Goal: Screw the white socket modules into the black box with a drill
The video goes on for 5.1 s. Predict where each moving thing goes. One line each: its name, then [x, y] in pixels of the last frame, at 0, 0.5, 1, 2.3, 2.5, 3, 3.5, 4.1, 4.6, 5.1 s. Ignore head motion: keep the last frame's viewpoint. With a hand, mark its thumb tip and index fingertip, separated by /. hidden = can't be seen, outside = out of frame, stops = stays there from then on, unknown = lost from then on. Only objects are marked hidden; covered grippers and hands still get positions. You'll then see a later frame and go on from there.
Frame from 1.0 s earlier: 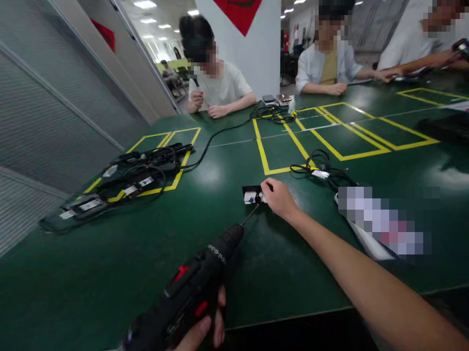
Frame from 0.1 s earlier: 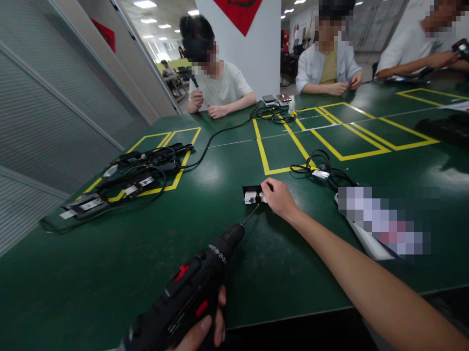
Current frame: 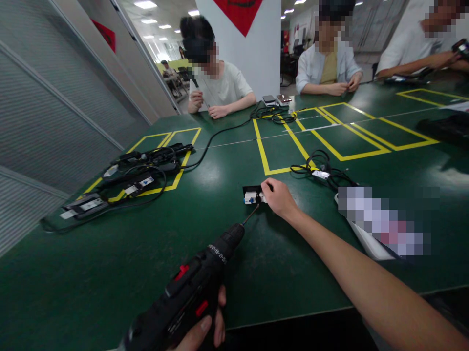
left hand: [212, 314]/[214, 282] [212, 313]/[216, 285] [211, 314]/[218, 282] [213, 314]/[204, 271] [212, 315]/[211, 278] [213, 314]/[210, 272] [212, 313]/[210, 272] [214, 315]/[215, 283] [212, 313]/[214, 281] [212, 313]/[213, 278]

